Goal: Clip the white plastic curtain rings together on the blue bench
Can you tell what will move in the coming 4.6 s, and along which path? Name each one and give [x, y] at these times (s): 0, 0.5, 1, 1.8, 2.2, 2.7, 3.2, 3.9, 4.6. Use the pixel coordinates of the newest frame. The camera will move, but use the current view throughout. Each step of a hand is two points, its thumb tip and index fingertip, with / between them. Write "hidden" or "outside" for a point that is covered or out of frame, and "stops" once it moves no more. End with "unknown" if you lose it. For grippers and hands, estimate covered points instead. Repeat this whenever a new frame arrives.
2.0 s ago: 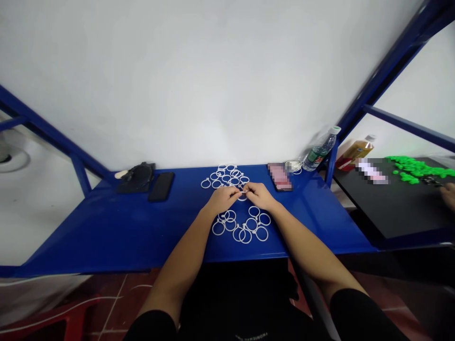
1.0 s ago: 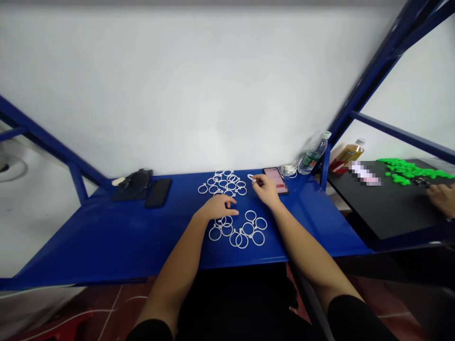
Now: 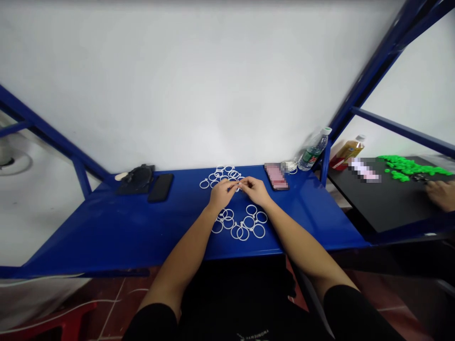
white plastic curtain ring: [238, 185] [245, 175] [245, 181] hidden hidden hidden hidden hidden hidden
white plastic curtain ring: [228, 214] [228, 214] [231, 205] [236, 190] [237, 190] [238, 191] [241, 182] hidden hidden
white plastic curtain ring: [221, 214] [221, 214] [221, 214] [221, 214] [221, 214] [221, 214] [221, 214] [224, 206] [233, 191]
left hand: [235, 185]/[238, 183] [232, 185]/[232, 180] [230, 200]/[229, 202] [231, 186]/[232, 187] [233, 189]/[235, 185] [234, 192]/[239, 186] [228, 197]/[225, 196] [228, 203]/[222, 202] [234, 191]/[235, 191]
right hand: [239, 183]/[240, 183] [246, 179]/[245, 178] [248, 179]/[247, 179] [237, 193]/[234, 188] [241, 189]/[233, 187] [245, 189]/[236, 190] [245, 184]/[239, 178] [234, 198]/[231, 193] [238, 197]/[236, 196]

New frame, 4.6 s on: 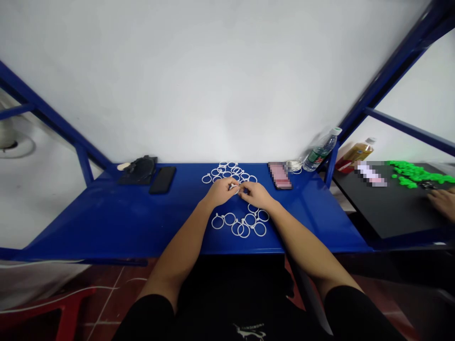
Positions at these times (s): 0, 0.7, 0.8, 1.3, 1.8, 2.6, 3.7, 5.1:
white plastic curtain ring: [236, 188] [239, 187] [239, 188] [238, 188] [237, 183] [243, 180] hidden hidden
white plastic curtain ring: [253, 207] [253, 207] [253, 207] [253, 207] [253, 207] [253, 207] [245, 189] [239, 181]
left hand: [237, 188]/[238, 187] [239, 186]/[241, 182] [240, 187]/[240, 184] [235, 188]/[238, 187] [232, 183]/[237, 179] [239, 196]/[235, 198] [243, 189]/[246, 187] [233, 182]/[238, 176]
right hand: [241, 193]/[239, 192] [242, 187]/[243, 191] [243, 187]/[243, 190] [241, 190]/[243, 193] [240, 187]/[242, 192] [246, 185]/[244, 180] [247, 183]/[246, 185] [244, 183]/[244, 185]

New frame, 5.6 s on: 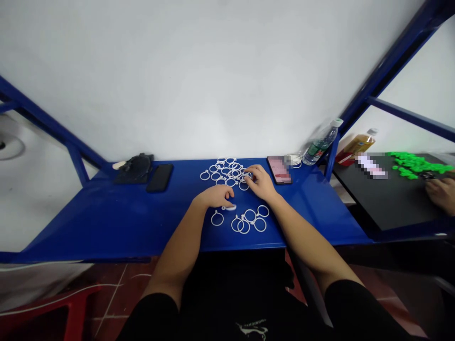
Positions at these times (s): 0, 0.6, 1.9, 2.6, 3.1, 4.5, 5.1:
white plastic curtain ring: [230, 207] [239, 184] [238, 183] [244, 174] hidden hidden hidden
white plastic curtain ring: [217, 219] [217, 219] [217, 219] [217, 219] [230, 189] [240, 182] [242, 184]
left hand: [232, 207]/[232, 199] [237, 181]/[238, 178] [236, 185]/[237, 186] [220, 213]/[219, 200] [230, 197]/[226, 194] [238, 181]/[240, 178] [241, 185]/[242, 186]
right hand: [245, 177]/[243, 172] [239, 184]/[238, 183] [237, 186]/[240, 193] [242, 179]/[245, 166] [240, 186]/[237, 180] [243, 185]/[242, 184] [246, 184]/[244, 187]

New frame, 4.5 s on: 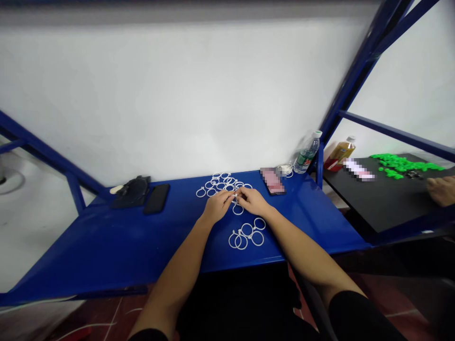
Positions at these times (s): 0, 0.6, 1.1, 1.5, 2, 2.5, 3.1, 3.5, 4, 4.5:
white plastic curtain ring: [235, 196] [237, 198] [234, 195] [232, 192] [240, 187] hidden hidden hidden hidden hidden
white plastic curtain ring: [259, 224] [259, 224] [259, 224] [259, 224] [259, 224] [250, 211] [235, 197] stops
left hand: [232, 195]/[235, 192] [236, 198]/[237, 200] [233, 195]/[234, 195] [228, 192]/[228, 188] [258, 222]/[260, 218] [249, 217]/[247, 216] [233, 193]/[235, 192] [232, 196]/[234, 196] [231, 197]/[233, 197] [228, 197]/[235, 199]
right hand: [238, 198]/[237, 198] [241, 198]/[239, 201] [239, 196]/[235, 196] [240, 192]/[237, 190] [244, 187]/[242, 187] [243, 189]/[241, 190] [237, 193]/[237, 198] stops

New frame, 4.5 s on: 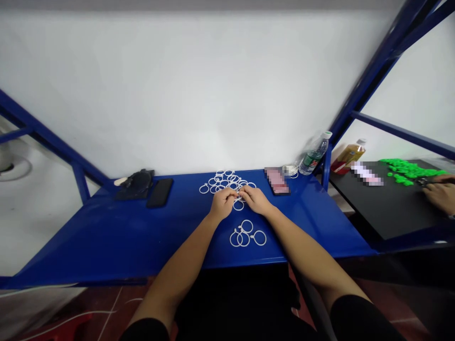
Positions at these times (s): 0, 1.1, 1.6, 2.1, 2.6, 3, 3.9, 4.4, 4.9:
white plastic curtain ring: [239, 194] [243, 185] hidden hidden hidden hidden hidden hidden hidden
white plastic curtain ring: [247, 226] [237, 200] [240, 207] [238, 191] [238, 193] [238, 193] [239, 184] [248, 187] hidden
white plastic curtain ring: [260, 238] [260, 238] [260, 238] [260, 238] [260, 238] [260, 238] [260, 238] [260, 237] [238, 190]
left hand: [232, 195]/[239, 196] [236, 194]/[237, 197] [240, 212]/[237, 209] [237, 192]/[238, 190] [236, 192]/[240, 190] [235, 192]/[240, 189] [234, 191]/[235, 180] [262, 241]/[264, 225] [236, 191]/[237, 190]
right hand: [240, 191]/[239, 195] [243, 189]/[240, 185] [243, 205]/[240, 205] [241, 193]/[244, 192] [239, 193]/[247, 200] [240, 193]/[248, 200] [242, 185]/[248, 194] [250, 178]/[256, 189] [243, 190]/[241, 187]

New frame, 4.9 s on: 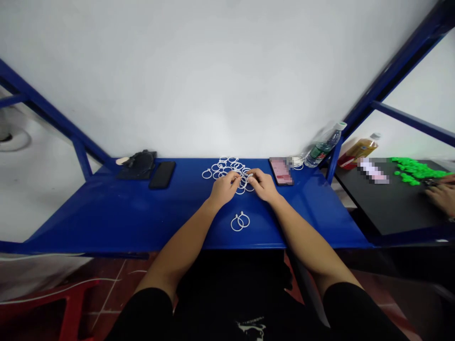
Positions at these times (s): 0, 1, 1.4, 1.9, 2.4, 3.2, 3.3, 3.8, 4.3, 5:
white plastic curtain ring: [244, 221] [244, 221] [244, 221] [244, 221] [244, 221] [241, 206] [240, 200] [241, 184] [245, 181] [247, 184]
white plastic curtain ring: [237, 224] [237, 224] [237, 224] [237, 224] [237, 224] [239, 210] [236, 206] stops
left hand: [240, 179]/[242, 179] [242, 182]/[244, 181] [241, 182]/[243, 181] [239, 182]/[242, 181] [236, 183]/[243, 179] [238, 206]/[239, 206] [237, 200]/[237, 202] [237, 183]/[239, 184] [241, 183]/[241, 184] [243, 186]/[243, 189]
right hand: [248, 178]/[246, 176] [246, 182]/[249, 186] [245, 183]/[249, 186] [245, 183]/[249, 187] [245, 182]/[250, 184] [245, 180]/[244, 174] [244, 181]/[243, 176] [241, 184]/[240, 181] [245, 183]/[241, 180] [247, 186]/[246, 188]

